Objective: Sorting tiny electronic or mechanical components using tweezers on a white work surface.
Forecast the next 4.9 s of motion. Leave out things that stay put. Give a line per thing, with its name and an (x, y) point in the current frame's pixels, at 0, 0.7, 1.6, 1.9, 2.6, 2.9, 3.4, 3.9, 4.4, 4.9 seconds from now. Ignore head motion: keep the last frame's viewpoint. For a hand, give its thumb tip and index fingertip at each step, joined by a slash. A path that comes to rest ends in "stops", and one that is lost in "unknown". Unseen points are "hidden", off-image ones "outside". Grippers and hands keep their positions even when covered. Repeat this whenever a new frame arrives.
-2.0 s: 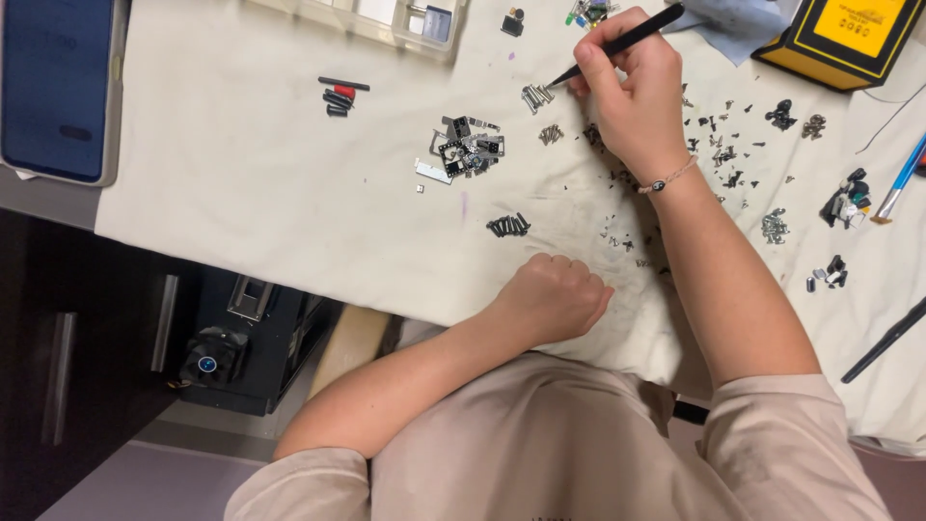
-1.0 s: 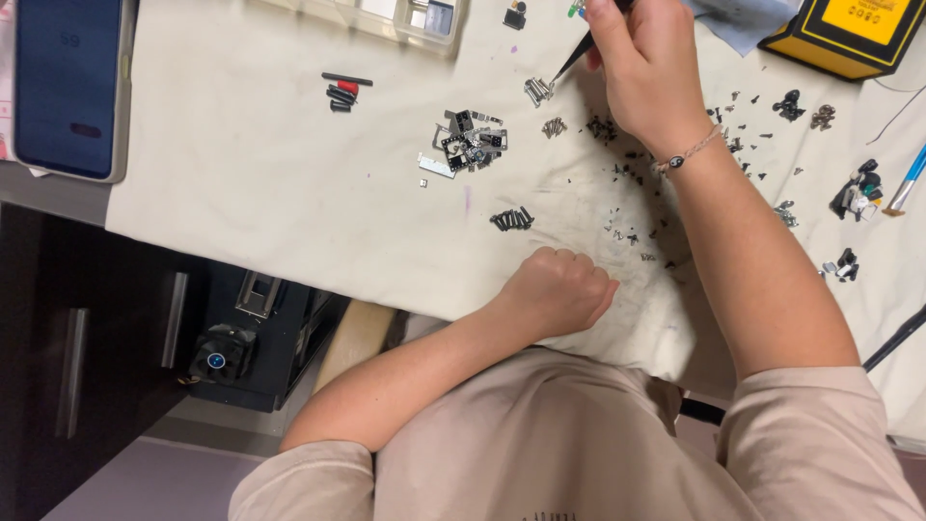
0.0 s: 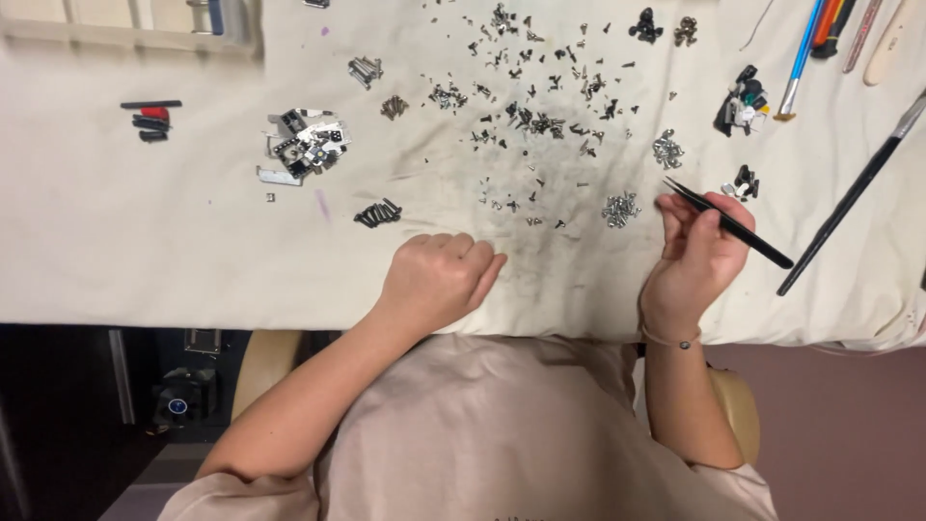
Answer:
black tweezers: (728, 223) (704, 180) (610, 130) (601, 131) (787, 137) (787, 92) (781, 42) (690, 42) (666, 24) (656, 28)
tiny bronze screw: hidden hidden hidden (538, 123) (700, 109) (698, 67) hidden hidden hidden hidden
right hand: (715, 207)/(712, 198) (687, 167)/(689, 156) (577, 131)/(578, 124) (564, 125)/(565, 123) (763, 125)/(764, 123) (760, 80)/(761, 78) (753, 33)/(751, 28) (655, 33)/(658, 22) (637, 20)/(639, 17) (629, 24)/(625, 27)

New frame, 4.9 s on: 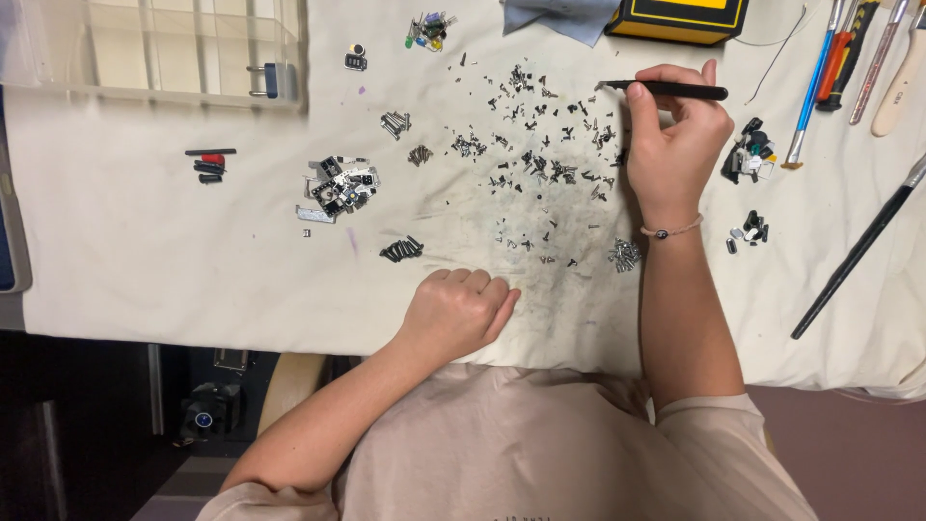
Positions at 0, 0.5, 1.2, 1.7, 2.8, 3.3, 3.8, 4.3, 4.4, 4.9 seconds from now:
black tweezers: (664, 88) (781, 89) (743, 93) (659, 114) (782, 88) (746, 89) (752, 88) (785, 91) (788, 97) (768, 69)
right hand: (638, 85)/(635, 86) (752, 81)/(743, 80) (706, 86)/(712, 79) (627, 109)/(624, 113) (746, 78)/(747, 74) (717, 85)/(715, 80) (723, 83)/(716, 82) (752, 90)/(751, 82) (753, 93)/(753, 89) (741, 62)/(740, 68)

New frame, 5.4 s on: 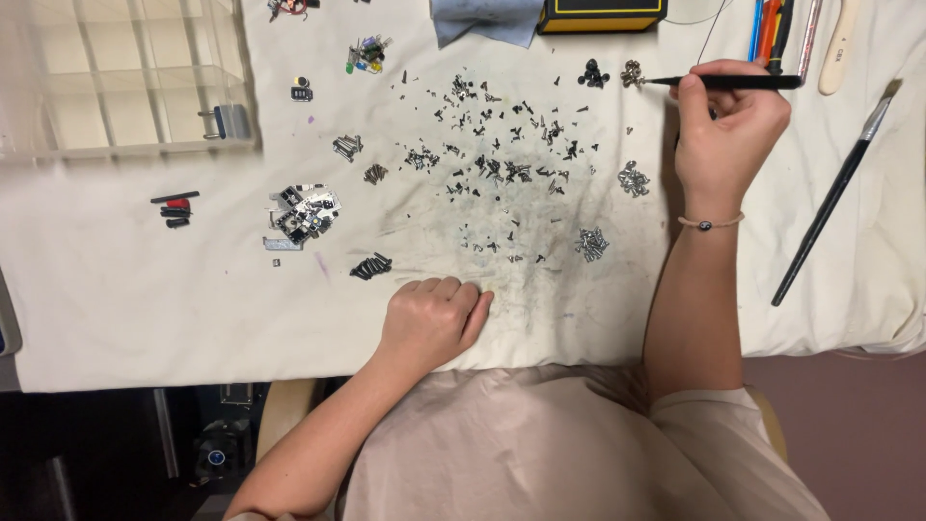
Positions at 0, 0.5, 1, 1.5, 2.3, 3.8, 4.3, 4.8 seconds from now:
black tweezers: (723, 81) (722, 90) (719, 85) (726, 76) (641, 106) (609, 141) (574, 116) (327, 176)
tiny bronze screw: (629, 130) (629, 130) (636, 107) hidden hidden hidden hidden hidden
left hand: (487, 292)/(459, 311) (487, 292)/(459, 310) (487, 291)/(459, 310) (488, 291)/(460, 310) (486, 292)/(458, 313) (483, 299)/(467, 303) (491, 297)/(462, 313) (486, 300)/(474, 296)
right hand: (696, 75)/(692, 76) (698, 105)/(691, 101) (696, 91)/(680, 93) (701, 68)/(697, 68) (608, 102)/(599, 106) (587, 155)/(585, 149) (537, 121)/(548, 77) (316, 189)/(293, 160)

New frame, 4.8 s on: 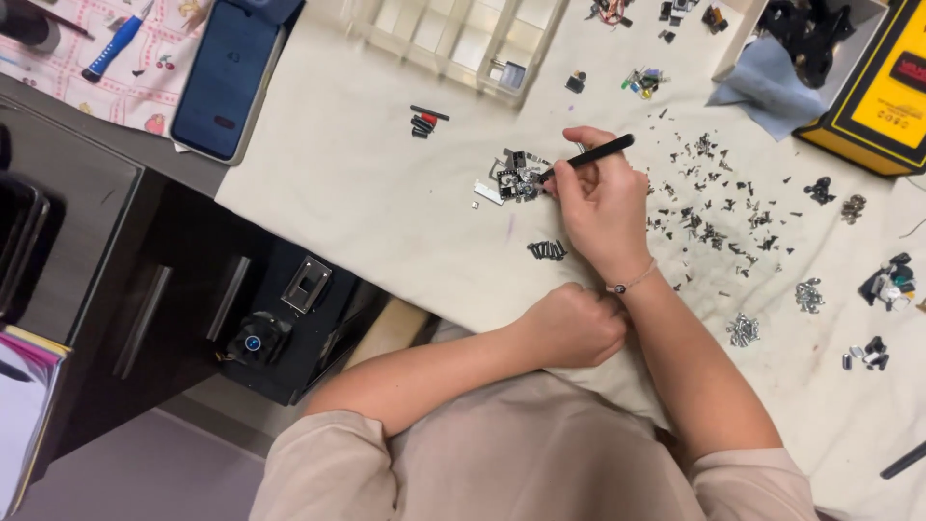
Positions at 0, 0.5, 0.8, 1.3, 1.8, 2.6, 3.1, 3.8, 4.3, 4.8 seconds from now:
black tweezers: (583, 159) (657, 146) (608, 143) (774, 166) (760, 216) (722, 211) (717, 215) (696, 207) (850, 326) (833, 379)
left hand: (622, 330)/(609, 321) (623, 324)/(596, 336) (622, 324)/(598, 334) (623, 323)/(592, 339) (628, 329)/(592, 337) (627, 329)/(604, 328) (630, 333)/(637, 301) stops
right hand: (564, 165)/(565, 133) (625, 147)/(621, 143) (584, 143)/(572, 146) (754, 152)/(725, 153) (741, 203)/(740, 186) (698, 202)/(695, 197) (695, 206)/(686, 201) (680, 197)/(668, 195) (831, 309)/(822, 312) (818, 364)/(812, 364)

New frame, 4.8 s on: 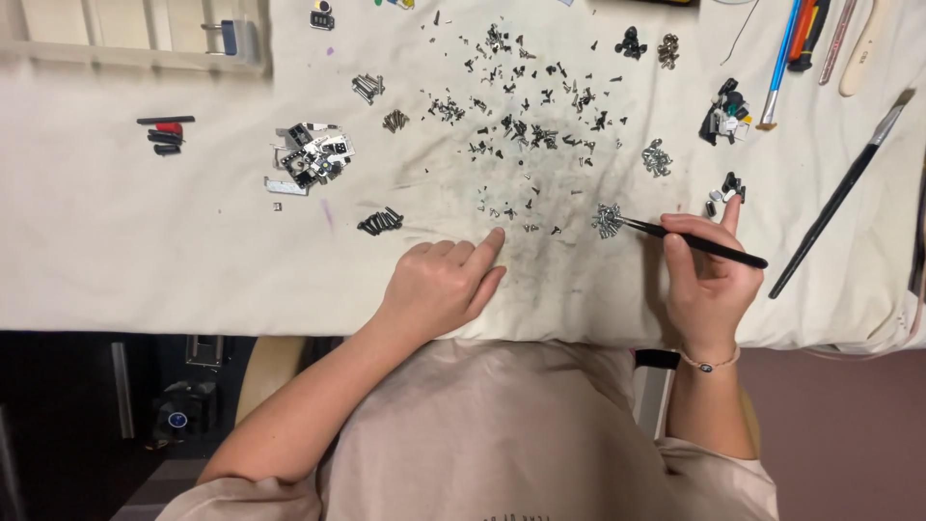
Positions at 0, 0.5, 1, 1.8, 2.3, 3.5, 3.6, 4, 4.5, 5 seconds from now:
black tweezers: (692, 240) (661, 230) (672, 110) (551, 90) (516, 123) (624, 144) (622, 145) (620, 134) (618, 129) (608, 126)
left hand: (500, 268)/(495, 235) (495, 270)/(499, 234) (499, 268)/(494, 238) (503, 261)/(489, 238) (504, 261)/(484, 230) (495, 255)/(478, 241) stops
right hand: (675, 231)/(670, 232) (639, 218)/(637, 216) (652, 104)/(652, 87) (526, 91)/(519, 83) (495, 119)/(484, 113) (604, 141)/(593, 150) (602, 140)/(589, 148) (594, 128)/(582, 134) (597, 121)/(585, 129) (587, 119)/(576, 121)

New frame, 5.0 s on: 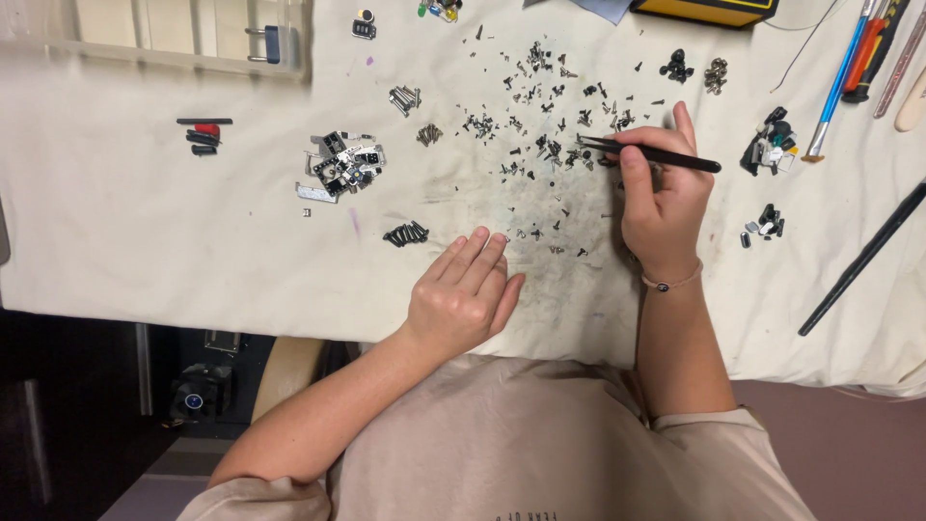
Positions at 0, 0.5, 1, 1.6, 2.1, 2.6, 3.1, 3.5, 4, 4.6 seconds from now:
black tweezers: (650, 153) (621, 168) (643, 152) (687, 142) (704, 147) (732, 138) (723, 143) (734, 142) (681, 157) (663, 164)
right hand: (628, 145)/(616, 144) (589, 155)/(581, 144) (617, 143)/(611, 131) (649, 131)/(661, 125) (666, 134)/(672, 140) (705, 130)/(709, 123) (697, 139)/(695, 132) (701, 140)/(705, 136) (651, 159)/(649, 153) (630, 167)/(627, 168)

